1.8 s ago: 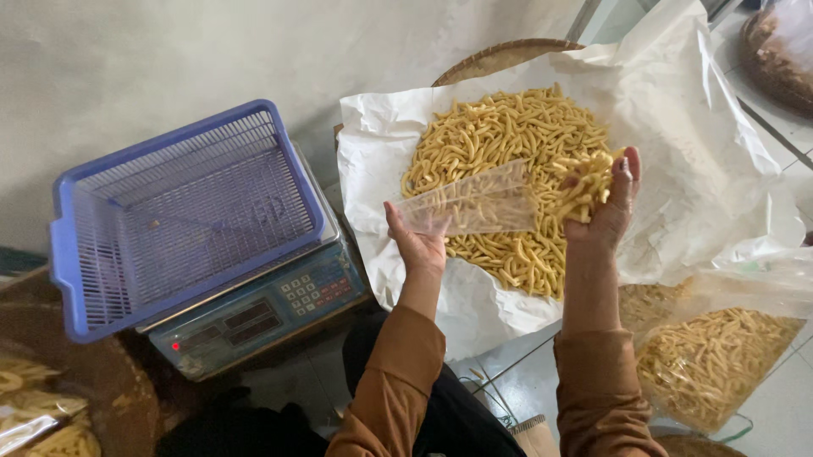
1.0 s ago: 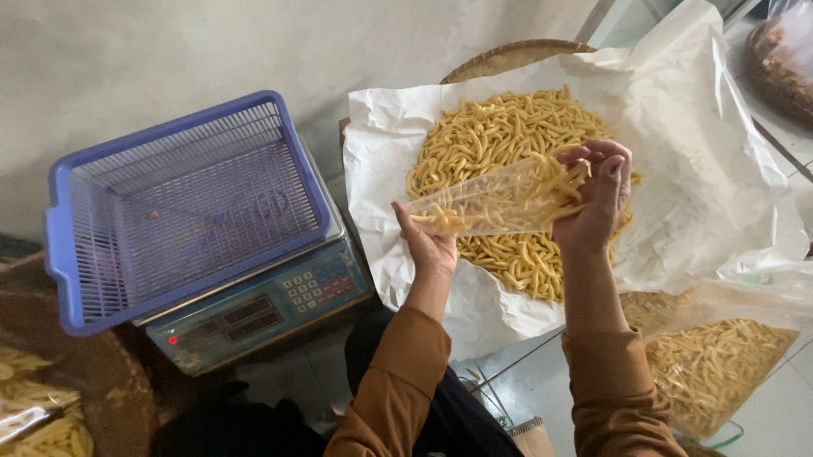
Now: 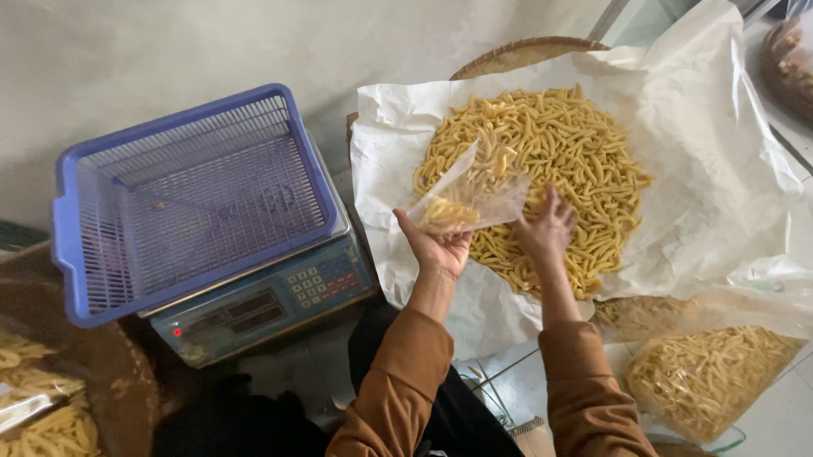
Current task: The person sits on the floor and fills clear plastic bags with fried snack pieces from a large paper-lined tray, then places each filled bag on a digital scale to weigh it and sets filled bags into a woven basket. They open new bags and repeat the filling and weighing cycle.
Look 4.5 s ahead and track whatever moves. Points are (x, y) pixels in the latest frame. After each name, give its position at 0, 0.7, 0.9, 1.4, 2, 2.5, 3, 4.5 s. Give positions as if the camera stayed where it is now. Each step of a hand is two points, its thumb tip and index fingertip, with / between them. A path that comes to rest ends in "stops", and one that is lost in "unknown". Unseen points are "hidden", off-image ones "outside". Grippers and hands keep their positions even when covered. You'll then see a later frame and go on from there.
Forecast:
clear plastic bag: (473, 193) (492, 201) (495, 203) (501, 201) (515, 205) (521, 201) (518, 212) (489, 190)
handful of fried snack sticks: hidden (580, 188) (613, 166) (582, 170) hidden hidden hidden hidden
left hand: (394, 213)/(439, 194) (403, 205)/(439, 194) (408, 208)/(439, 198) (410, 205)/(442, 194) (425, 201)/(462, 199) (464, 201)/(488, 192) (452, 196)/(474, 195) (424, 204)/(442, 197)
right hand: (508, 206)/(549, 182) (576, 169)/(583, 163) (629, 157)/(631, 146) (572, 177)/(575, 151) (557, 195)/(545, 171) (561, 195)/(528, 158) (564, 195)/(530, 166) (562, 185)/(576, 177)

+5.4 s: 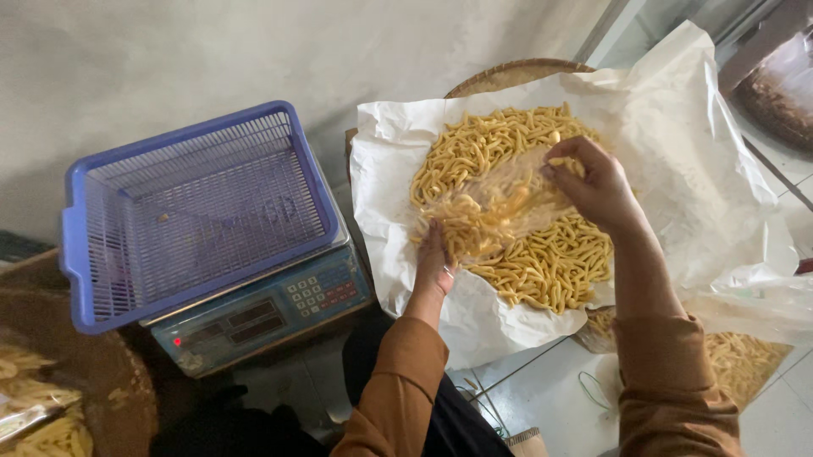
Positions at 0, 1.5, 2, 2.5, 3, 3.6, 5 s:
handful of fried snack sticks: hidden hidden (554, 210) (569, 147) (545, 199) hidden hidden
left hand: (432, 216)/(447, 210) (439, 222)/(444, 214) (435, 222)/(438, 216) (440, 220)/(444, 214) (448, 220)/(450, 212) stops
right hand: (550, 169)/(553, 157) (484, 237)/(476, 212) (529, 204)/(537, 184) (552, 157)/(570, 132) (538, 216)/(523, 183) (562, 178)/(550, 172) (611, 157)/(634, 131)

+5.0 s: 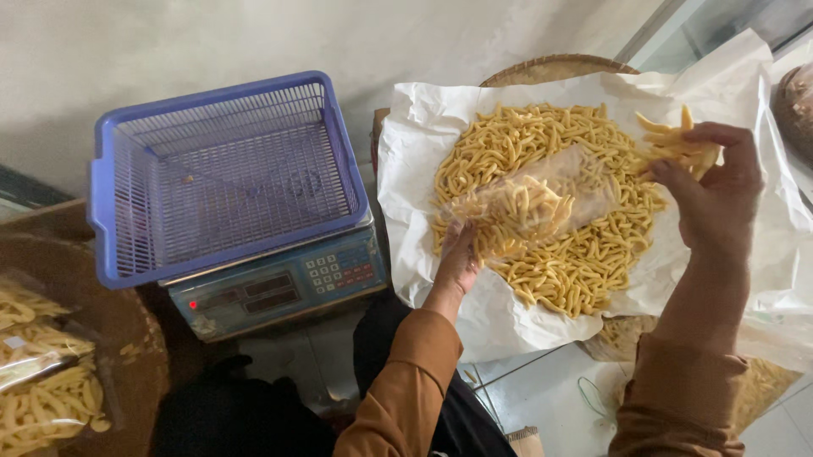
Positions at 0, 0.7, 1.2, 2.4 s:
clear plastic bag: (527, 208) (525, 202) (506, 187) (260, 180)
left hand: (474, 210)/(471, 199) (469, 207)/(473, 198) (454, 205)/(475, 194) (170, 313)/(194, 297)
right hand: (651, 164)/(680, 140) (641, 161)/(656, 146) (557, 217)/(573, 158) (306, 164)/(295, 166)

